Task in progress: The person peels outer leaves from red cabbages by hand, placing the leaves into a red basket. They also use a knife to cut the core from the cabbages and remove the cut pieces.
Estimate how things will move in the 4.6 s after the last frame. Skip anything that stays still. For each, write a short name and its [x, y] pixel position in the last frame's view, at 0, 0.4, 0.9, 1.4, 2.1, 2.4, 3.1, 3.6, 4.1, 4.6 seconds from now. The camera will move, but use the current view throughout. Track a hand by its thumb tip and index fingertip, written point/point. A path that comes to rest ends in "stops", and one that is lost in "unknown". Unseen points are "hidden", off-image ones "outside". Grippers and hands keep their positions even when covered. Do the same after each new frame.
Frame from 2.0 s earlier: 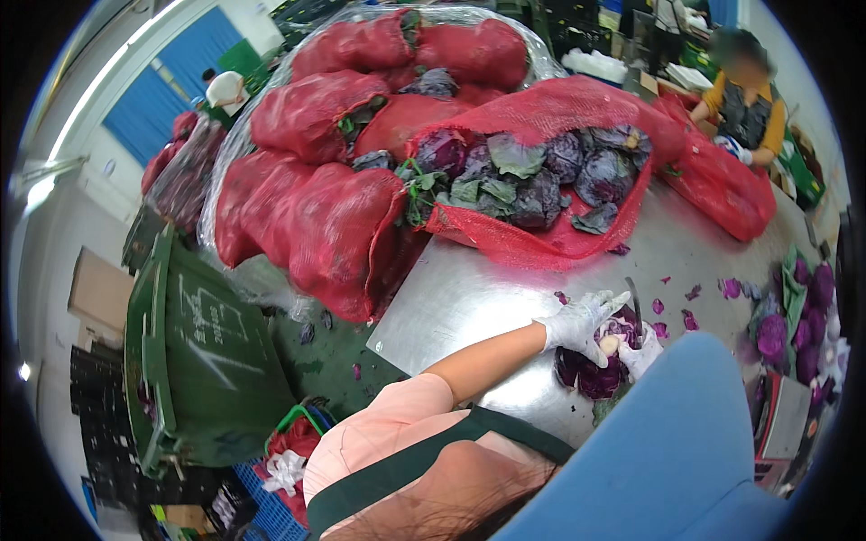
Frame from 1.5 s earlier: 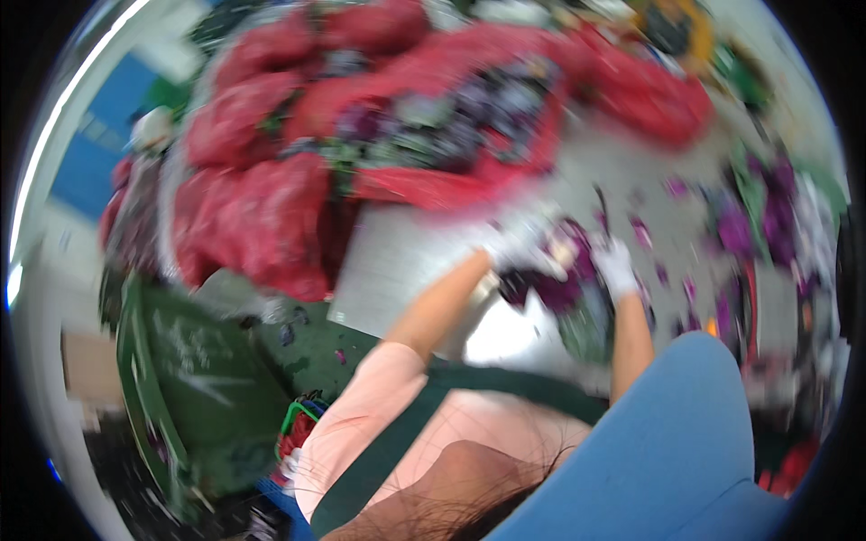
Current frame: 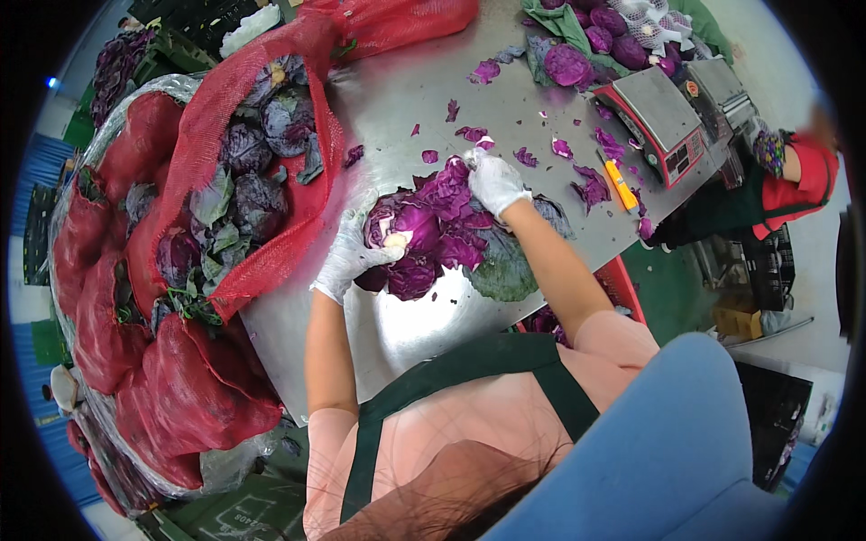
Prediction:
red cabbage head: [401, 230] [408, 215] [441, 212] [421, 201] [441, 193] [419, 201] [428, 199] [440, 193] stops
thin dark-bladed knife: hidden hidden hidden [421, 191] [431, 172] [435, 165] [447, 174] hidden hidden hidden
dark purple outer leaf: [371, 270] [356, 227] stops
left hand: [409, 255]/[378, 186] [434, 235]/[371, 200] [450, 238]/[408, 185] [440, 224]/[385, 178] [461, 226]/[417, 169] [438, 228]/[374, 189] [447, 223]/[395, 177] [459, 211]/[405, 165] stops
right hand: [477, 177]/[467, 162] [441, 206]/[419, 179] [472, 173]/[468, 161] [455, 203]/[438, 170] [471, 169]/[467, 158] [454, 197]/[440, 176] [465, 190]/[451, 165] [485, 178]/[469, 160] [464, 204]/[457, 171] [459, 174]/[464, 162]

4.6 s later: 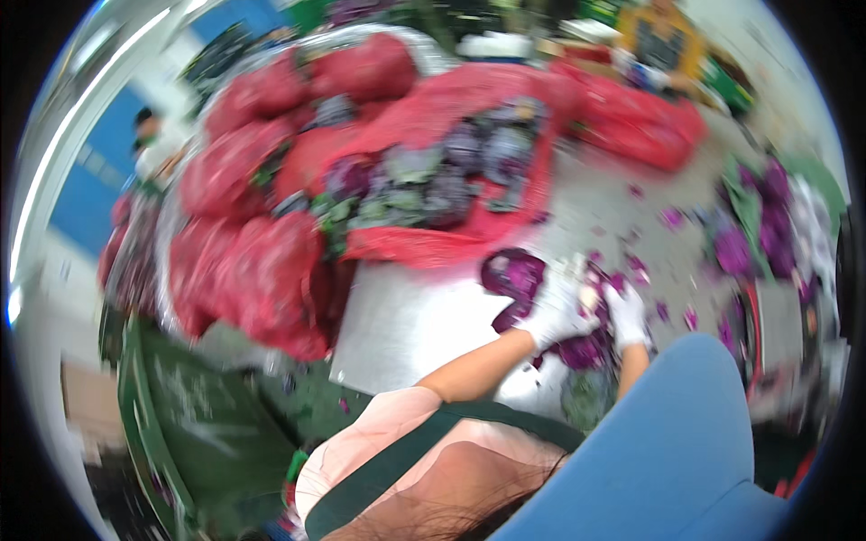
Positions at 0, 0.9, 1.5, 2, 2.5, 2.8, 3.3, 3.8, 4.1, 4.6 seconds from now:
red cabbage head: [585, 295] [574, 295] [554, 312] [549, 312] [556, 324] [553, 310] [526, 320] [531, 316] [525, 314] [521, 320]
thin dark-bladed knife: hidden hidden hidden [547, 288] [569, 282] [581, 278] [572, 293] [578, 311] [551, 305] [584, 303]
left hand: [595, 318]/[580, 257] [581, 322]/[561, 260] [542, 341]/[552, 277] [554, 342]/[541, 280] [542, 357]/[551, 289] [569, 321]/[554, 275] [527, 335]/[524, 290] [541, 320]/[532, 287] [530, 314]/[527, 284] [521, 324]/[525, 287]
right hand: [607, 287]/[614, 280] [602, 289]/[610, 280] [601, 304]/[606, 302] [577, 312]/[573, 277] [621, 303]/[626, 285] [577, 312]/[573, 293] [555, 325]/[559, 306] [558, 351]/[570, 315] [533, 336]/[555, 304] [567, 339]/[574, 316]

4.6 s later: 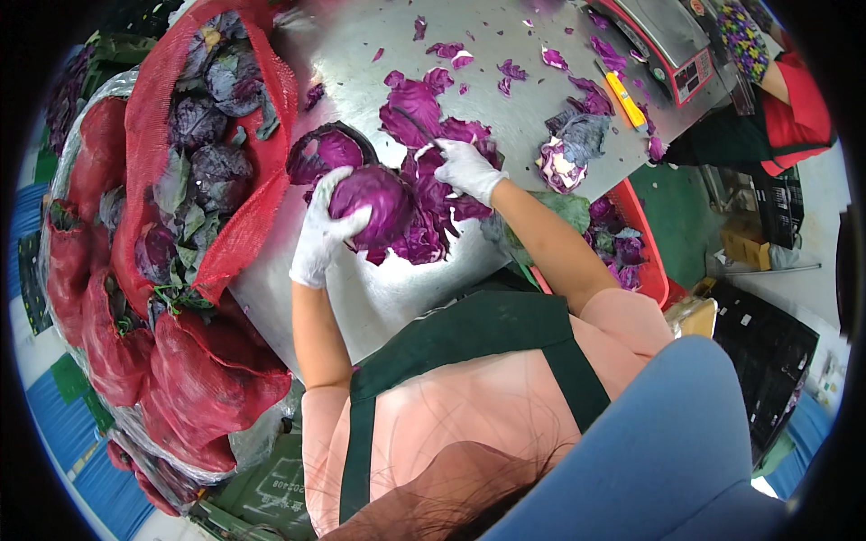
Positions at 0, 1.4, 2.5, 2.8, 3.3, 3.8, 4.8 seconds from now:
red cabbage head: [371, 206] [400, 263] [407, 223] [410, 232] [373, 263] [420, 214] [439, 197]
thin dark-bladed knife: [421, 130] hidden [405, 169] [421, 165] [453, 114] [425, 162] [431, 172]
large purple cabbage leaf: hidden hidden hidden hidden [440, 185] [455, 152] hidden
left hand: [371, 212]/[348, 173] [420, 293]/[350, 250] [406, 260]/[421, 240] [437, 257]/[358, 221] [345, 300]/[345, 253] [448, 248]/[365, 190] [474, 216]/[400, 167]
right hand: [434, 176]/[423, 149] [361, 250]/[357, 211] [413, 222]/[400, 178] [426, 202]/[417, 193] [460, 156]/[451, 143] [436, 202]/[429, 175] [473, 194]/[460, 151]

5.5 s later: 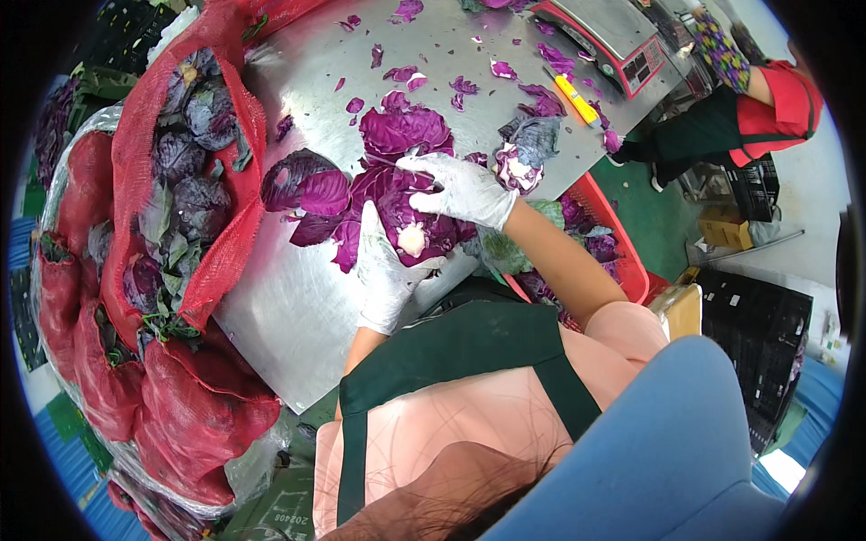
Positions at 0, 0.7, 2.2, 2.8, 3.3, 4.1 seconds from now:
red cabbage head: [417, 225] [416, 222] [416, 247] [424, 250] [420, 257] [393, 249]
thin dark-bladed knife: [390, 162] [379, 156] [433, 158] [424, 185] [415, 215] [483, 132]
left hand: [441, 261]/[370, 204] [444, 258]/[371, 206] [427, 271]/[379, 243] [440, 276]/[399, 250] [432, 290]/[385, 246] [397, 264]/[358, 232]
right hand: [418, 204]/[403, 164] [422, 185]/[393, 157] [433, 178]/[443, 183] [384, 202]/[396, 200] [427, 250]/[430, 209] [487, 180]/[472, 158]

